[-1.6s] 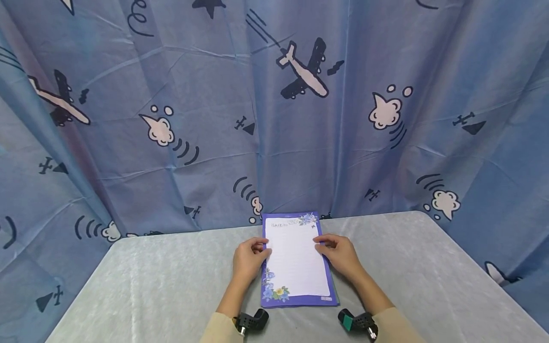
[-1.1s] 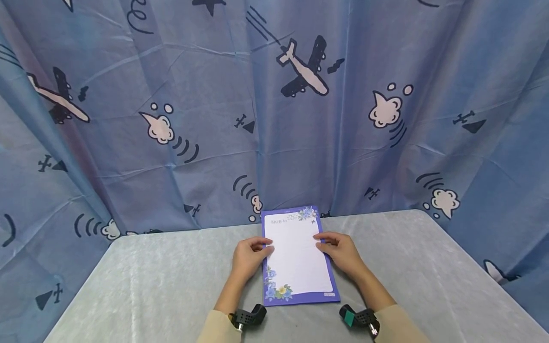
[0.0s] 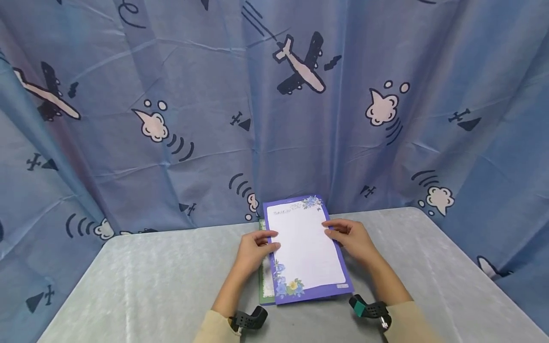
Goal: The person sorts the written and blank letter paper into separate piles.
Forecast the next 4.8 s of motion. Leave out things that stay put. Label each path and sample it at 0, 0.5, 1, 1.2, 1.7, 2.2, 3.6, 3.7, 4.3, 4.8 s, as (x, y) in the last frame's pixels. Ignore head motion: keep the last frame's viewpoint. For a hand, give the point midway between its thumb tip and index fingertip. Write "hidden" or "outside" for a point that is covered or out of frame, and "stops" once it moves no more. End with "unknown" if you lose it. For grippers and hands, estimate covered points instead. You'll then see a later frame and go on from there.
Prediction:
purple-bordered floral letter paper: (305, 248) (323, 240) (339, 229) (344, 230) (359, 243) (357, 252) stops
left hand: (287, 239) (304, 232) (318, 221) (319, 222) (335, 236) (336, 244) (337, 251) (337, 250) (336, 249) (341, 252)
right hand: (333, 227) (351, 221) (370, 213) (376, 215) (384, 221) (381, 232) (383, 236) stops

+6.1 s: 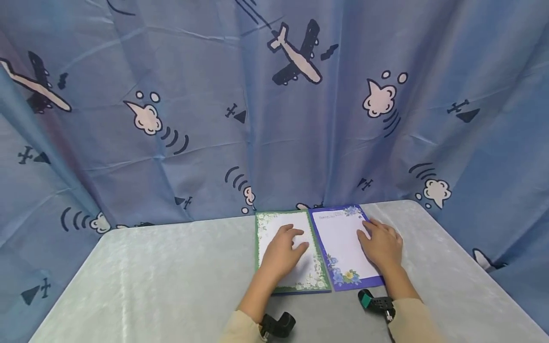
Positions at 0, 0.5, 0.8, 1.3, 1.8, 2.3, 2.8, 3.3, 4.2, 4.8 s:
left hand: (314, 238) (270, 235) (266, 237) (271, 244) (274, 247) stops
right hand: (372, 226) (372, 226) (369, 226) (345, 225) (323, 237) (323, 236) (323, 236) (322, 237) (326, 235) (325, 233)

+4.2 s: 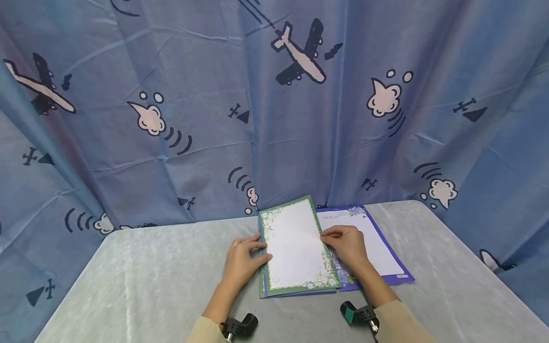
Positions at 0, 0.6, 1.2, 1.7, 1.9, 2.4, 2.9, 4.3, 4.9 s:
green-bordered floral letter paper: (295, 246) (295, 244) (293, 246) (291, 240) (290, 242) (286, 239) (282, 234) (247, 219) (239, 228)
left hand: (278, 249) (278, 249) (278, 249) (274, 241) (272, 238) (272, 232) (264, 222) (230, 209) (223, 215)
right hand: (330, 235) (329, 234) (325, 236) (326, 231) (326, 230) (322, 227) (320, 217) (289, 205) (276, 215)

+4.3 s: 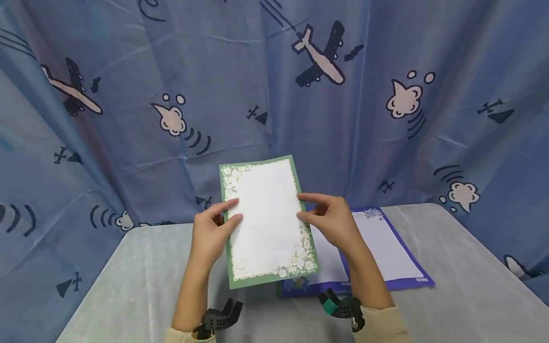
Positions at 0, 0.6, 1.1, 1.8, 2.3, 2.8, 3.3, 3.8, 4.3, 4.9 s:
green-bordered floral letter paper: (267, 219) (257, 228) (252, 241) (244, 252) (244, 255) stops
left hand: (249, 209) (241, 215) (242, 225) (235, 234) (236, 238) (234, 243) (235, 244) (233, 246) (242, 236) (284, 243)
right hand: (308, 206) (293, 216) (284, 229) (277, 244) (277, 248) (276, 249) (277, 249) (275, 252) (283, 240) (326, 234)

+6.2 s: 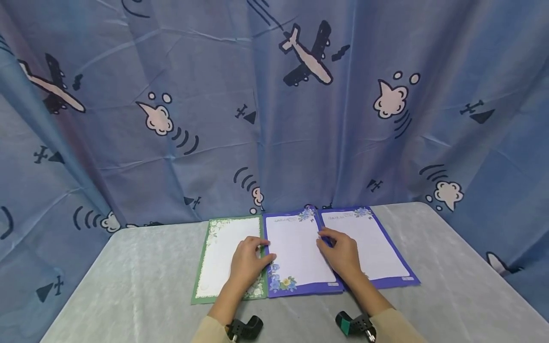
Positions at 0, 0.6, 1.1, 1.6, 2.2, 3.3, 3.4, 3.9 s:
purple-bordered floral letter paper: (299, 250) (299, 248) (298, 246) (296, 244) (295, 243) (302, 231) (303, 228) (316, 211)
left hand: (283, 249) (282, 250) (281, 247) (278, 242) (276, 236) (278, 222) (281, 220) (293, 199)
right hand: (327, 236) (328, 237) (329, 233) (328, 230) (328, 227) (339, 211) (342, 209) (357, 198)

